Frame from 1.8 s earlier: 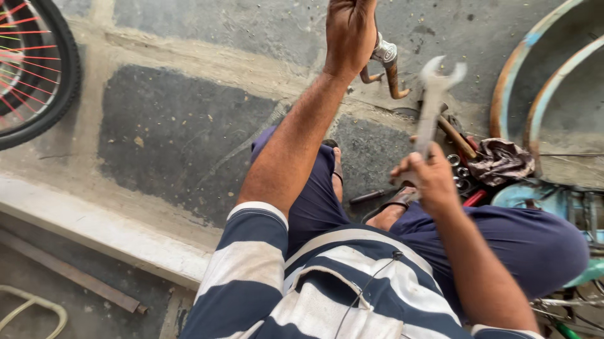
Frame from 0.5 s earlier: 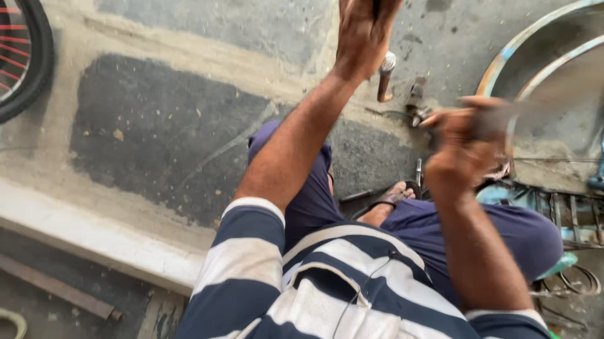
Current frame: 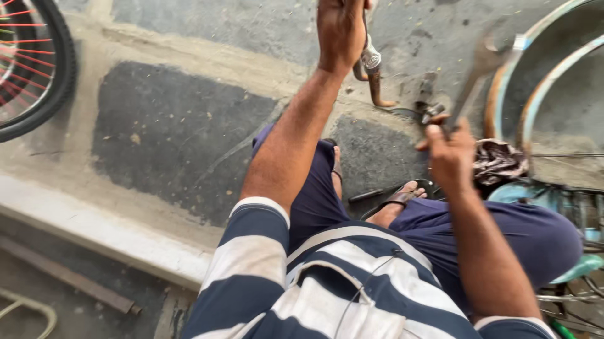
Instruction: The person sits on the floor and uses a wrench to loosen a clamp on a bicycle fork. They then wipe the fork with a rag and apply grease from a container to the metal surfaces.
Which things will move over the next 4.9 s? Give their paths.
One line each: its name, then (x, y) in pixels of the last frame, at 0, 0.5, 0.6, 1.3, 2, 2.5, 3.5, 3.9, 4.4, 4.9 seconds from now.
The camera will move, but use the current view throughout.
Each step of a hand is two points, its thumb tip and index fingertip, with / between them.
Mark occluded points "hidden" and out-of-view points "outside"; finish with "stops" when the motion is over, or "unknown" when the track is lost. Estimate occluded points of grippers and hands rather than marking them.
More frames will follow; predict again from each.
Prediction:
rusty bicycle fork: (371, 60) (341, 74) (343, 70) (389, 33) (380, 43) (381, 34) (362, 52) (385, 41) (381, 37) (377, 33)
large open-ended wrench: (466, 99) (483, 113) (481, 117) (419, 121) (527, 109) (480, 84) (486, 136) (414, 120) (407, 85) (404, 83)
left hand: outside/(362, 3) outside outside outside/(392, 3) outside/(380, 8) outside outside outside/(373, 12) unknown
right hand: (432, 127)/(435, 121) (458, 134)/(456, 131) (456, 135)/(456, 129) (402, 154)/(403, 136) (463, 113)/(469, 100) (437, 110)/(443, 104) (461, 147)/(468, 133) (398, 157)/(399, 139) (398, 117)/(401, 116) (392, 107)/(398, 105)

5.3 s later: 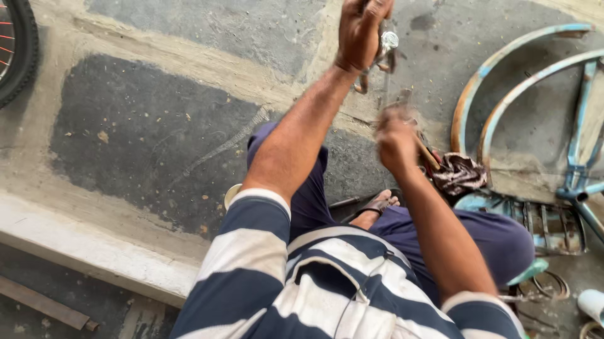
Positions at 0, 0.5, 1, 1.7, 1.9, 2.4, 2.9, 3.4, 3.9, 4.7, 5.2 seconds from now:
rusty bicycle fork: (385, 47) (345, 55) (358, 74) (382, 78) (374, 79) (375, 76) (368, 83) (366, 102) (384, 77) stops
large open-ended wrench: (386, 94) (470, 157) (494, 173) (411, 130) (529, 186) (527, 166) (463, 126) (429, 131) (450, 132) (473, 136) (472, 135)
left hand: outside/(375, 19) outside outside (385, 20)/(381, 41) (378, 20)/(379, 40) (375, 22)/(375, 37) outside/(351, 18) outside/(320, 18) (386, 65)/(377, 46) (378, 73)/(383, 61) (374, 65)/(388, 49)
right hand: (395, 123)/(394, 122) (456, 151)/(459, 149) (487, 165)/(492, 161) (405, 165)/(409, 146) (475, 162)/(469, 154) (453, 136)/(447, 132) (430, 143)/(441, 144) (404, 160)/(414, 157) (418, 153)/(431, 155) (425, 147)/(442, 151) (422, 148)/(438, 151)

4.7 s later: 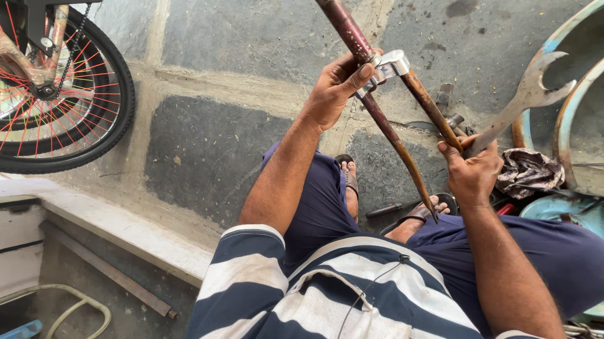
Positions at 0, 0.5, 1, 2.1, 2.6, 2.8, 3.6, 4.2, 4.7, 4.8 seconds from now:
rusty bicycle fork: (383, 73) (383, 76) (394, 82) (384, 70) (391, 50) (389, 51) (383, 60) (393, 39) (390, 47) (382, 50)
large open-ended wrench: (500, 124) (498, 124) (498, 124) (470, 149) (427, 133) (562, 195) (416, 102) (453, 82) (450, 109) (480, 120)
left hand: (366, 71)/(376, 56) (354, 64)/(373, 45) (366, 74)/(387, 51) (351, 2)/(373, 18) (373, 7)/(384, 30) (369, 12)/(377, 38) (368, 14)/(380, 18) (374, 16)/(387, 17) (380, 33)/(389, 27) (376, 21)/(377, 37)
right hand: (443, 142)/(464, 145) (439, 144)/(460, 145) (439, 143)/(458, 142) (451, 152)/(453, 148) (418, 169)/(418, 152) (494, 149)/(481, 141) (409, 105)/(411, 105) (428, 101)/(426, 99) (421, 141)/(424, 142) (449, 137)/(451, 139)

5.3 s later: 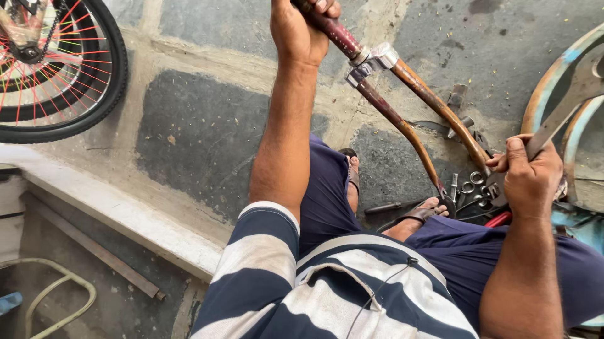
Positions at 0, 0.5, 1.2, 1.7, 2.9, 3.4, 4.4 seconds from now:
rusty bicycle fork: (374, 65) (379, 59) (399, 55) (398, 56) (374, 69) (374, 64) (396, 58)
large open-ended wrench: (547, 132) (481, 149) (559, 159) (559, 86) (503, 122) (513, 137) (470, 141)
left hand: outside outside outside/(385, 21) outside/(384, 7) outside outside outside/(386, 22)
right hand: (512, 136)/(508, 145) (464, 154)/(467, 143) (507, 146)/(510, 127) (479, 84)/(474, 82) (481, 143)/(478, 148) (467, 154)/(483, 156) (450, 158)/(447, 149)

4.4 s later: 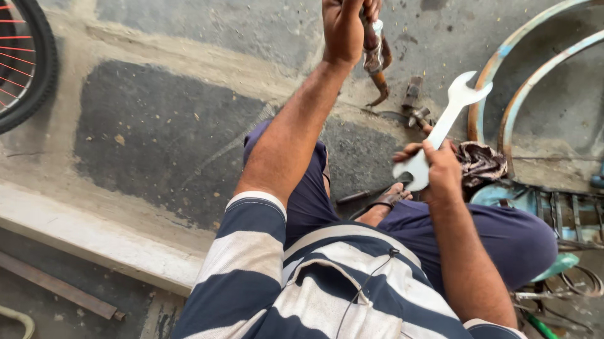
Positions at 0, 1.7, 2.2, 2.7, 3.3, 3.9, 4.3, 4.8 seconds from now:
rusty bicycle fork: (375, 49) (394, 30) (389, 25) (383, 19) (408, 53) stops
large open-ended wrench: (440, 132) (425, 133) (400, 77) (401, 83) (442, 116) (461, 113) (449, 134) (425, 112)
left hand: outside/(364, 13) (391, 3)/outside unknown
right hand: (422, 149)/(419, 140) (411, 154)/(412, 146) (392, 92)/(395, 92) (384, 102)/(389, 100) (424, 139)/(426, 137) (431, 125)/(433, 122) (437, 147)/(438, 139) (415, 125)/(420, 124)

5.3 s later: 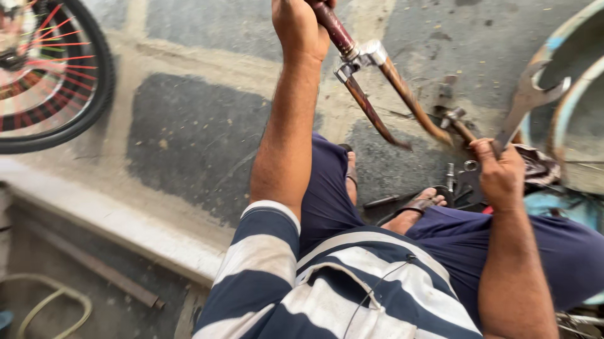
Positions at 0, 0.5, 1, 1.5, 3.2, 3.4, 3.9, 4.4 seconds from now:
rusty bicycle fork: (362, 60) (361, 71) (369, 63) (389, 47) (388, 57) (402, 41) (418, 45) (419, 42)
large open-ended wrench: (508, 130) (464, 144) (470, 143) (441, 166) (428, 122) (448, 146) (481, 116) (471, 81)
left hand: outside outside outside outside outside outside/(387, 9) outside/(399, 18) outside/(388, 23)
right hand: (480, 139)/(473, 143) (430, 164)/(441, 158) (437, 152)/(444, 156) (429, 178)/(435, 163) (410, 131)/(418, 124) (426, 163)/(430, 157) (463, 158)/(468, 157) (458, 121)/(482, 89)

